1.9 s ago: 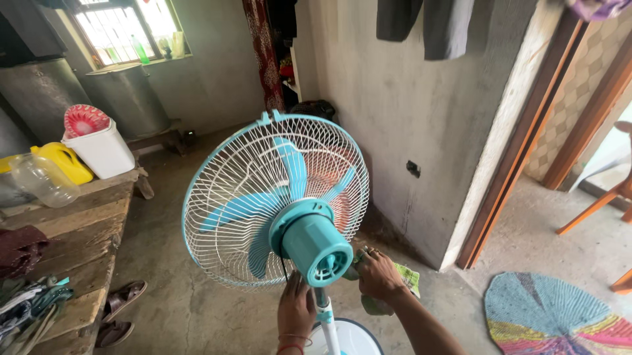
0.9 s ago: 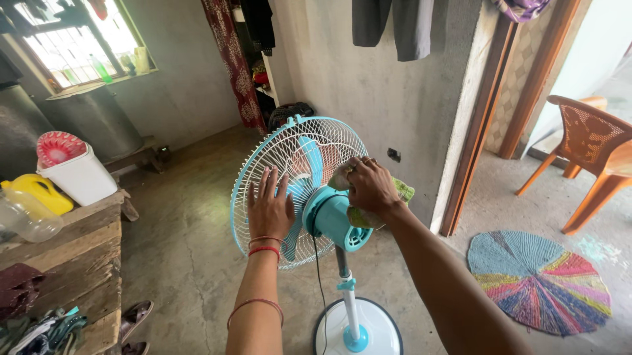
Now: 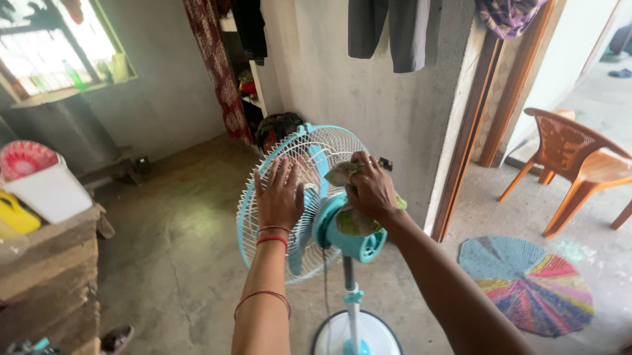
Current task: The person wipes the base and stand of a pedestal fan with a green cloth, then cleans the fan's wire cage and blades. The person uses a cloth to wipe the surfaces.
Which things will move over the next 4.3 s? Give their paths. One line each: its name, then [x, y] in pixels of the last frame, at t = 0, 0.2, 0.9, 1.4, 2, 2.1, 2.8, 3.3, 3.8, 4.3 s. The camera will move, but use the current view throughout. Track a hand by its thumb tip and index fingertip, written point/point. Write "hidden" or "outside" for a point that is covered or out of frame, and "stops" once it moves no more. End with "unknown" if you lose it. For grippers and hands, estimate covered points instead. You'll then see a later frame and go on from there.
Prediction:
green cloth: [361, 205] [343, 197] [329, 189] [310, 195] [317, 205] [315, 206] [311, 215] [289, 218] [284, 232] [282, 233]
left hand: [300, 182]/[296, 164] [290, 169]/[286, 148] [287, 160]/[286, 141] [281, 158]/[286, 140] [282, 164]/[287, 142] [282, 165]/[290, 144] [290, 169]/[298, 145] [292, 170]/[302, 147] [298, 178]/[310, 160] [308, 182]/[320, 165]
right hand: [349, 185]/[351, 182] [345, 175]/[344, 168] [338, 162]/[329, 143] [318, 166]/[312, 151] [320, 175]/[317, 158] [318, 175]/[314, 158] [321, 175]/[332, 173] [294, 179]/[305, 171] [293, 198]/[306, 178] [296, 195]/[309, 178]

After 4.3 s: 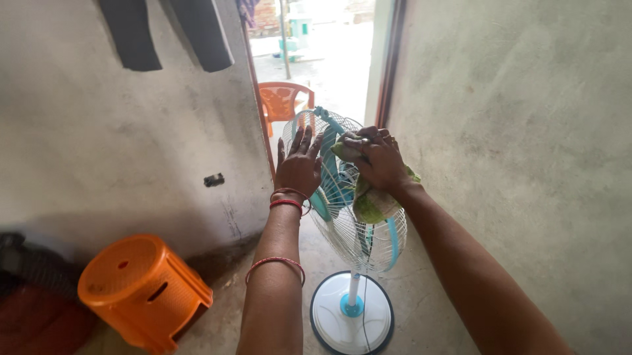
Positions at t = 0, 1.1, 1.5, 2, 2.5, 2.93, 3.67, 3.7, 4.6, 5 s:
green cloth: [375, 194] [385, 204] [386, 212] [392, 226] [349, 180] [349, 180] [348, 178] [347, 178] [352, 190] [353, 180]
left hand: [320, 158]/[321, 133] [351, 135]/[355, 111] [345, 129]/[360, 117] [341, 122]/[361, 108] [359, 130]/[379, 116] [365, 130]/[369, 130] [358, 132]/[364, 133] [359, 132]/[364, 134] [353, 129]/[357, 130] [354, 128]/[357, 129]
right hand: [353, 158]/[345, 139] [392, 170]/[378, 154] [400, 171]/[394, 157] [419, 203]/[425, 187] [373, 162]/[367, 158] [368, 149]/[377, 139] [347, 155]/[349, 146] [346, 156]/[348, 146] [369, 153]/[373, 147] [358, 157]/[357, 150]

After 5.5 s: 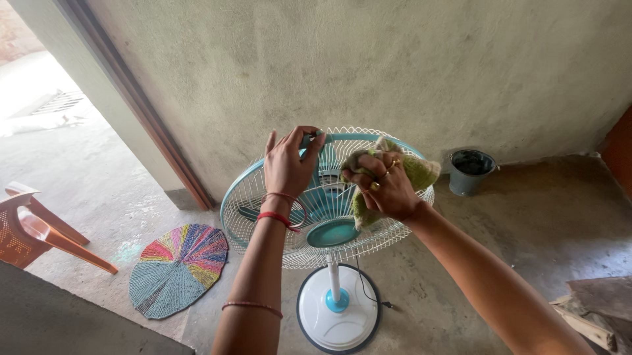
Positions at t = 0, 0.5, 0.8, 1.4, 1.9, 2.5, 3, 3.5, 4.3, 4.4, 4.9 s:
green cloth: [391, 177] [384, 194] [387, 183] [400, 197] [391, 198] [397, 188] [406, 195] [400, 200] [407, 200] [420, 201] [411, 204]
left hand: [321, 136]/[316, 135] [345, 143]/[333, 134] [336, 134]/[330, 134] [340, 132]/[330, 131] [354, 144]/[342, 136] [351, 135]/[344, 138] [349, 138]/[336, 141] [387, 165]/[354, 132] [392, 163]/[351, 134] [396, 174]/[348, 128] [394, 185]/[357, 131]
right hand: [356, 181]/[344, 176] [377, 149]/[373, 138] [372, 154]/[367, 143] [359, 203]/[354, 197] [394, 146]/[388, 143] [386, 166]/[383, 157] [375, 201]/[375, 191] [408, 160]/[404, 153] [400, 190]/[400, 178] [393, 207]/[390, 197] [423, 171]/[417, 161]

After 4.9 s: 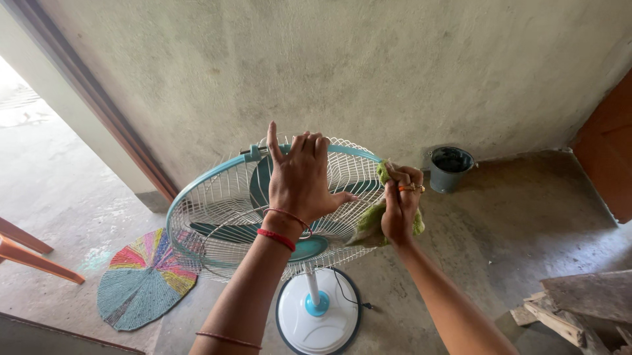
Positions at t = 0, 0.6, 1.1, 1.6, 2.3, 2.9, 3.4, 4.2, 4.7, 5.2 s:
green cloth: [380, 217] [386, 218] [390, 223] [379, 221] [371, 258] [375, 226] [363, 244] [371, 241] [368, 242] [385, 245]
left hand: [358, 200]/[318, 143] [360, 200]/[318, 147] [347, 210]/[346, 143] [353, 207]/[352, 146] [355, 211]/[350, 142] [359, 194]/[368, 142] [357, 192]/[368, 150] [360, 201]/[382, 175] [356, 198]/[383, 172] [341, 205]/[373, 160]
right hand: [391, 182]/[385, 171] [381, 201]/[383, 199] [398, 202]/[395, 189] [398, 190]/[396, 190] [369, 235]/[368, 223] [405, 189]/[398, 185] [382, 218]/[391, 216] [401, 205]/[392, 196] [391, 214]/[394, 207] [416, 222]/[411, 217]

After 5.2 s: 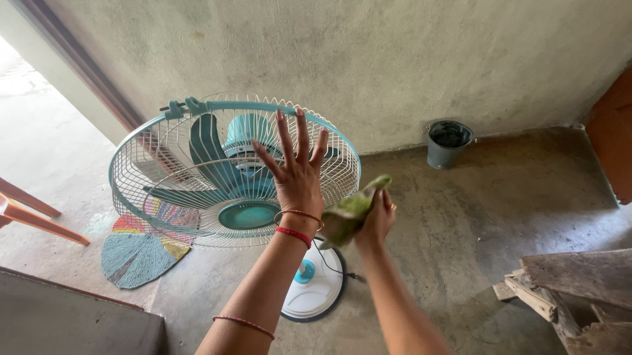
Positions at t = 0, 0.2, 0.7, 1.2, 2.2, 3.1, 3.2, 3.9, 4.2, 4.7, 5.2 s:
green cloth: [350, 215] [343, 210] [340, 208] [313, 263] [338, 218] [347, 224] [344, 223] [331, 237] [328, 249] [340, 255] [348, 242]
left hand: [293, 172]/[325, 125] [308, 167]/[324, 131] [325, 158]/[315, 160] [313, 177]/[317, 165] [320, 171]/[318, 175] [327, 202]/[331, 157] [328, 214]/[334, 169] [326, 206]/[331, 170] [300, 200]/[330, 167] [310, 223]/[283, 194] [313, 217]/[279, 204]
right hand: [381, 193]/[378, 188] [369, 174]/[363, 174] [362, 186]/[358, 184] [330, 216]/[328, 214] [364, 198]/[355, 194] [375, 197]/[371, 192] [370, 192]/[358, 190] [351, 207]/[345, 212] [341, 216]/[334, 217] [341, 220]/[341, 213] [352, 214]/[353, 199]

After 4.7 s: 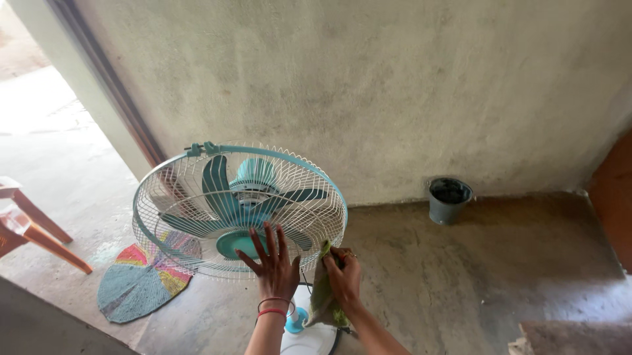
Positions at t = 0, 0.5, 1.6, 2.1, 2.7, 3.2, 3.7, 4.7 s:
green cloth: [325, 290] [334, 278] [338, 260] [340, 269] [346, 256] [327, 260] [328, 258] [338, 244]
left hand: [300, 255]/[278, 226] [303, 250]/[273, 234] [300, 246]/[274, 228] [295, 252]/[266, 229] [306, 255]/[270, 236] [271, 249]/[258, 271] [293, 257]/[308, 237] [302, 250]/[312, 244]
right hand: [329, 255]/[330, 249] [340, 251]/[342, 237] [361, 236]/[358, 224] [366, 246]/[365, 243] [359, 234]/[369, 228] [339, 246]/[346, 239] [341, 245]/[349, 238] [362, 224]/[361, 224]

